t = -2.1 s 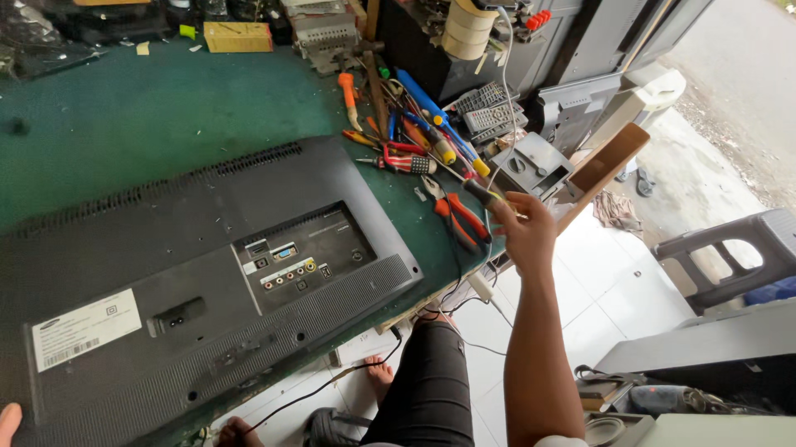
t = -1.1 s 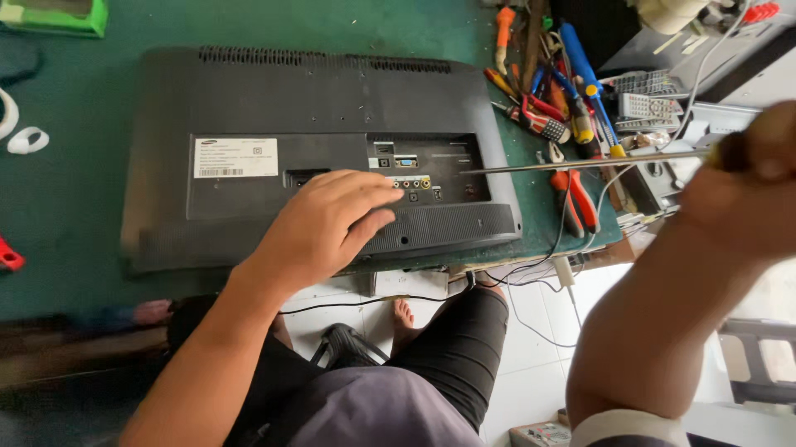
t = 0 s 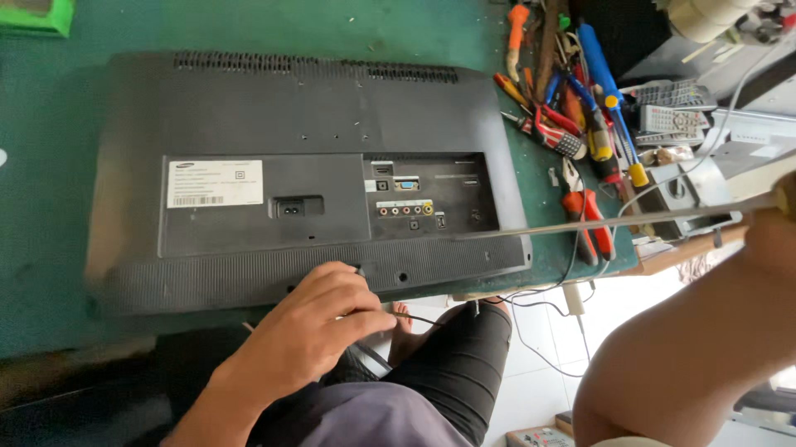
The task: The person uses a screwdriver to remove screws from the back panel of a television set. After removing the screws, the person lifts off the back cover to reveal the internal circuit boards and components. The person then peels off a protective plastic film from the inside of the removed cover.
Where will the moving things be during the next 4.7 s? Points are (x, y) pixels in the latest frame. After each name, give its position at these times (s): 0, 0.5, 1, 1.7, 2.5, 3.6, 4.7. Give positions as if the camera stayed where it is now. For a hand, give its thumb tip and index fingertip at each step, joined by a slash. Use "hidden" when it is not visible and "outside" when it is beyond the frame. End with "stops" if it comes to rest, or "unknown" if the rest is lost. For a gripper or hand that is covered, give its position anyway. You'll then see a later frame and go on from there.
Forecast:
long screwdriver with yellow and black handle: (703, 212) (679, 221) (637, 238) hidden (546, 124) (477, 105) (553, 129)
left hand: (373, 317)/(392, 320) (355, 329)/(360, 341) (349, 324)/(358, 343) (457, 266)/(469, 252) (445, 236)/(475, 205) (455, 278)/(427, 224) (393, 285)/(404, 233)

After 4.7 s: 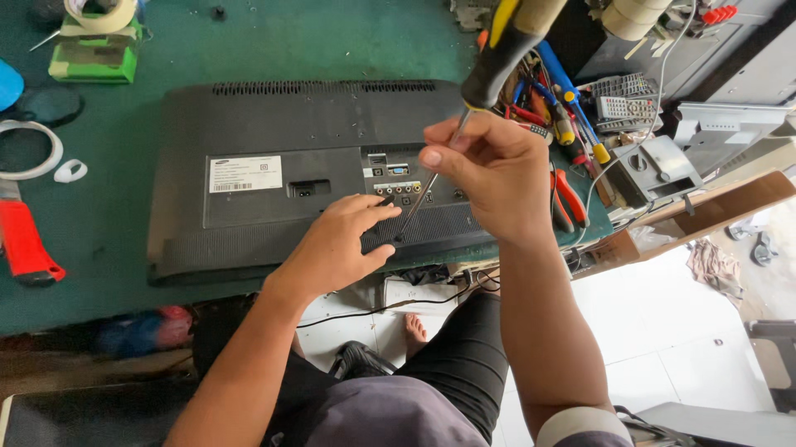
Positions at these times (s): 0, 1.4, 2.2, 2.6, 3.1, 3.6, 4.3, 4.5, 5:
long screwdriver with yellow and black handle: (479, 92) (482, 80) (479, 76) (496, 88) (516, 67) (689, 74) (612, 109) (597, 117) (630, 113)
left hand: (390, 246)/(396, 206) (392, 252)/(396, 213) (391, 252)/(397, 212) (391, 249)/(397, 211) (395, 251)/(400, 216) (385, 194)/(398, 189) (526, 212)/(527, 210) (520, 209)/(522, 211) (532, 207)/(517, 215)
right hand: (423, 155)/(444, 135) (422, 146)/(435, 112) (421, 146)/(432, 102) (440, 141)/(447, 113) (468, 127)/(472, 90) (619, 117)/(611, 133) (582, 149)/(576, 146) (570, 155)/(580, 132) (728, 81)/(763, 4)

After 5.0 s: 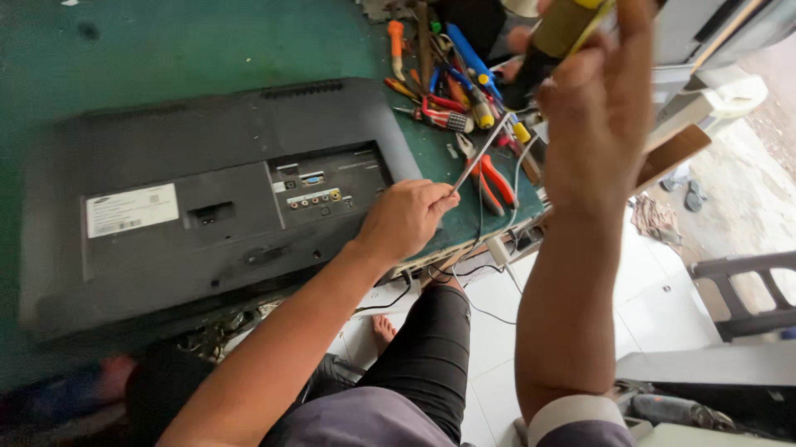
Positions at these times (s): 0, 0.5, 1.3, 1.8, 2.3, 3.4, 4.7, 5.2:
long screwdriver with yellow and black handle: (520, 94) (519, 91) (524, 96) (503, 86) (523, 107) (534, 100) (549, 84) (538, 133)
left hand: (456, 197)/(444, 208) (472, 180)/(477, 158) (475, 188)/(474, 185) (471, 181)/(470, 182) (423, 238)/(430, 211) (424, 235)/(430, 212) (432, 239)/(432, 209) (386, 162)/(399, 176)
right hand: (580, 56)/outside outside outside (478, 139)/(473, 115) (466, 155)/(482, 139) (474, 144)/(488, 128) (494, 134)/(502, 113) (579, 136)/(574, 106)

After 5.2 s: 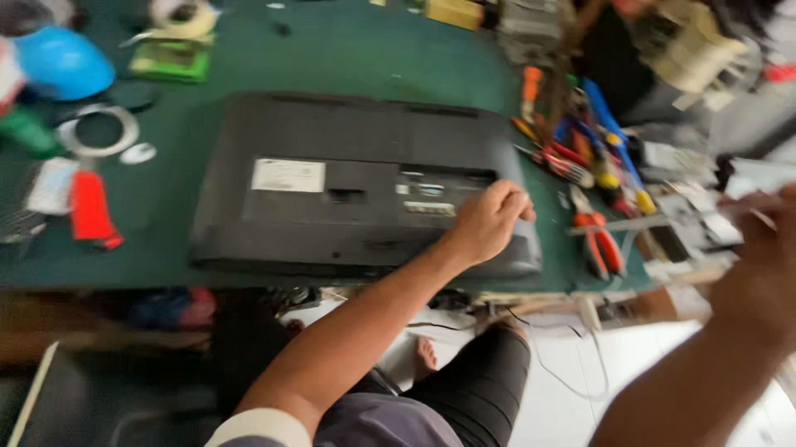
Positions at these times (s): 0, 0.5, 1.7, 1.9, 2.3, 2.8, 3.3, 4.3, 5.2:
long screwdriver with yellow and black handle: (690, 216) (647, 209) (185, 95) (156, 97) (171, 93) (124, 60) (59, 98) (63, 116) (134, 98)
left hand: (521, 197)/(527, 213) (252, 100)/(254, 99) (199, 213)/(216, 205) (197, 218)/(214, 210) (204, 218)/(212, 210) (204, 201)/(216, 196) (167, 193)/(185, 165) (162, 188)/(150, 192) (204, 199)/(187, 184)
right hand: (742, 233)/(746, 201) (653, 219)/(670, 195) (169, 153)/(180, 149) (153, 157)/(172, 163) (160, 157)/(169, 146) (0, 96)/outside outside (61, 175)/(64, 129) (105, 156)/(104, 137)

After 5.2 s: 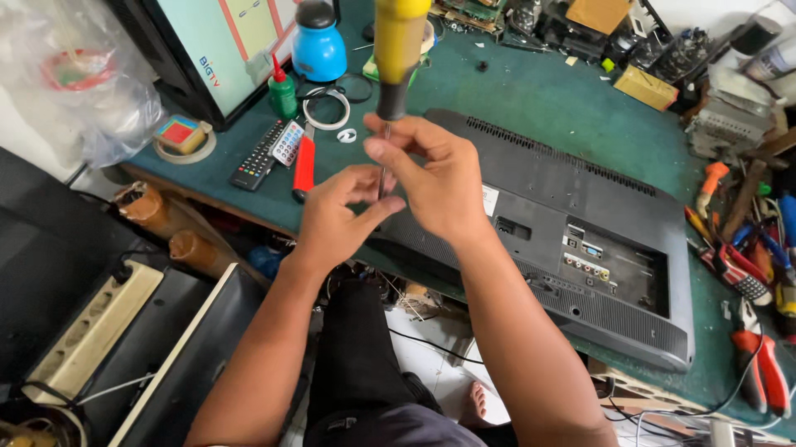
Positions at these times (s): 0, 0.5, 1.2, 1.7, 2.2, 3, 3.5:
long screwdriver with yellow and black handle: (391, 104) (401, 105) (408, 94) (466, 76) outside (767, 348) outside
small dark screw: hidden hidden (370, 230) (381, 211) hidden hidden hidden
left hand: (397, 195)/(388, 179) (367, 205)/(375, 183) (377, 245)/(380, 202) (385, 219)/(386, 211) (381, 143)/(383, 126) (449, 220)/(444, 180) (440, 214)/(442, 185)
right hand: (363, 145)/(367, 130) (366, 145)/(385, 132) (384, 142)/(388, 125) (429, 124)/(432, 110) (754, 317)/(790, 303) outside outside

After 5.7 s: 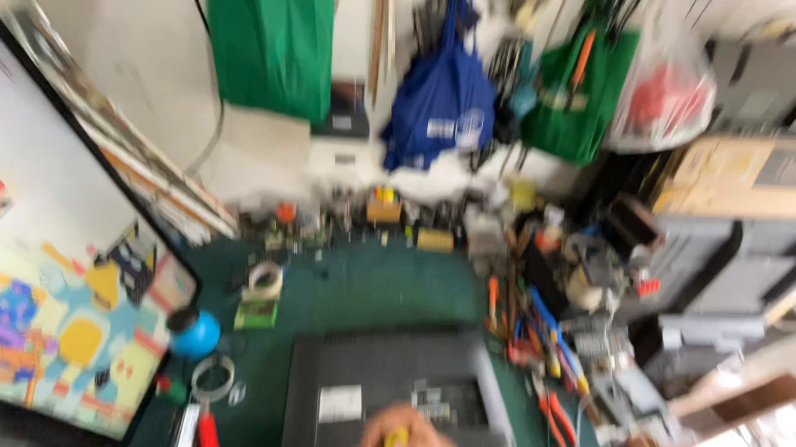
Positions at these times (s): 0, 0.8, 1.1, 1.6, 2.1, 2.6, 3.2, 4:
long screwdriver with yellow and black handle: (397, 437) (383, 415) (386, 421) (380, 413) (384, 395) (393, 410) (398, 399) (409, 400)
left hand: (386, 406)/(375, 423) (378, 436)/(378, 446) (374, 432)/(373, 445) (384, 426)/(371, 435) (384, 421)/(371, 438) (388, 429)/(381, 429) outside/(361, 415) outside/(362, 415)
right hand: outside (391, 399)/(365, 406) (408, 429)/(363, 408) (377, 425)/(384, 413) (371, 423)/(373, 409) (373, 427)/(373, 414) (377, 420)/(375, 409) (378, 423)/(381, 408)

